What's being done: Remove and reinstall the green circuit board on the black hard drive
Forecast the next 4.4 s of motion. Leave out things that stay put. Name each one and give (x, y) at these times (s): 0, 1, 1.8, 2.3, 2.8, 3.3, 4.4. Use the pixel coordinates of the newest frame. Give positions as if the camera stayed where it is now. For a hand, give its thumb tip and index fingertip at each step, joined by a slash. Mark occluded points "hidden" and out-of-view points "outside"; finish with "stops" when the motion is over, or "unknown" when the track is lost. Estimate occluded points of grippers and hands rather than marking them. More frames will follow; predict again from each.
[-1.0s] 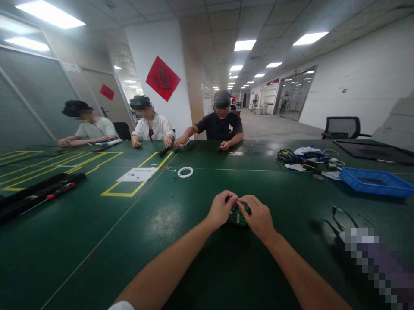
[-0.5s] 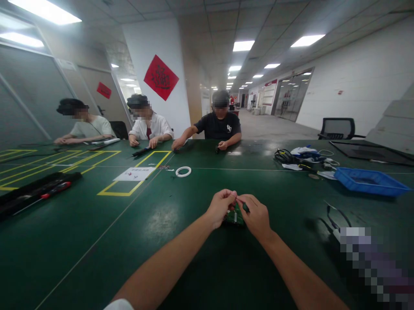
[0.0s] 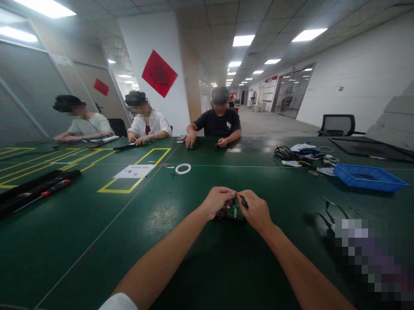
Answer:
black hard drive with green circuit board: (230, 211) (230, 200) stops
screwdriver with dark green handle: (245, 204) (251, 204) (244, 201) (245, 204) (247, 205) (262, 192) (254, 188)
left hand: (238, 193)/(238, 195) (232, 215)/(236, 199) stops
right hand: (240, 197)/(237, 196) (246, 200)/(245, 201) (241, 201)/(241, 199) (240, 202)/(242, 203) (241, 201)/(243, 203) (265, 183)/(259, 187) (249, 190)/(258, 175)

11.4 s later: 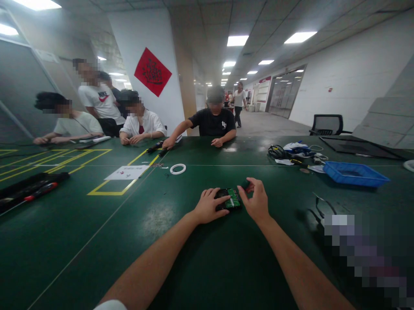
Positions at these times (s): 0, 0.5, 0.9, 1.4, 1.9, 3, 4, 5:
screwdriver with dark green handle: (245, 185) (245, 184) (245, 186) (259, 183) (256, 185) stops
left hand: (228, 213)/(231, 196) (228, 212)/(230, 196) (228, 212)/(230, 196) (227, 209)/(226, 193) (174, 189)/(173, 185) (165, 191)/(167, 191) (170, 191)/(169, 192) (170, 190)/(169, 192)
right hand: (242, 187)/(248, 177) (242, 188)/(250, 176) (240, 189)/(249, 176) (253, 184)/(263, 174) (252, 186)/(259, 175) (251, 187)/(258, 175) (251, 187)/(258, 175) (254, 186)/(255, 178)

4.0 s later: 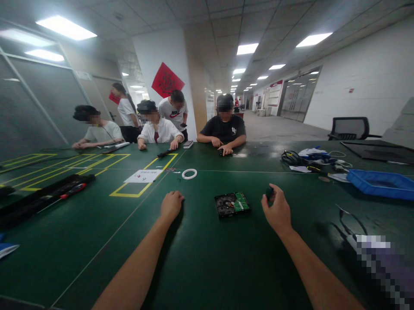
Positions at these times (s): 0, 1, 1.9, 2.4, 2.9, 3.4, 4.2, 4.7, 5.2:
screwdriver with dark green handle: (269, 194) (270, 196) (241, 218) (243, 220) (244, 217) (262, 206) (251, 209) stops
left hand: (182, 196)/(181, 198) (182, 195)/(181, 197) (229, 208)/(233, 214) (230, 209)/(232, 217) (234, 214)/(239, 211) (235, 220)/(236, 206) (236, 216)/(238, 202) stops
right hand: (264, 195)/(271, 184) (267, 195)/(268, 186) (234, 213)/(229, 211) (235, 213)/(230, 212) (237, 212)/(234, 211) (257, 201)/(256, 203) (247, 207)/(246, 208) stops

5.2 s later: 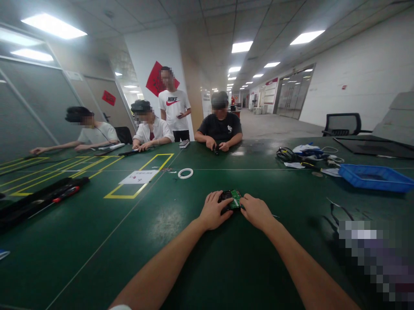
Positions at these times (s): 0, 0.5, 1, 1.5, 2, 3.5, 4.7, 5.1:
screwdriver with dark green handle: (244, 208) (244, 211) (244, 212) (244, 211) (247, 210) (243, 205) (259, 193) (257, 191)
right hand: (242, 207)/(241, 205) (242, 210)/(241, 208) (243, 210)/(241, 208) (242, 209)/(241, 208) (242, 206)/(240, 205) (241, 204)/(241, 204) (255, 192)/(257, 183) (253, 192)/(256, 180)

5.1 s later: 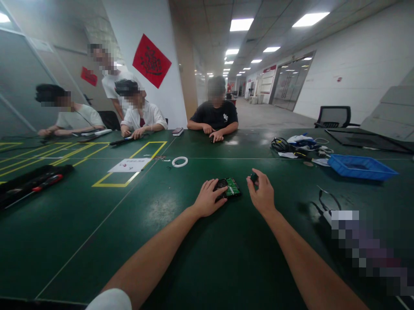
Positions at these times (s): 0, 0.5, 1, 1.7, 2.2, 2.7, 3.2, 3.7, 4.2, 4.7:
screwdriver with dark green handle: (254, 179) (253, 177) (253, 179) (248, 179) (248, 180) (245, 177) (249, 176) (247, 179) (247, 177) (249, 180)

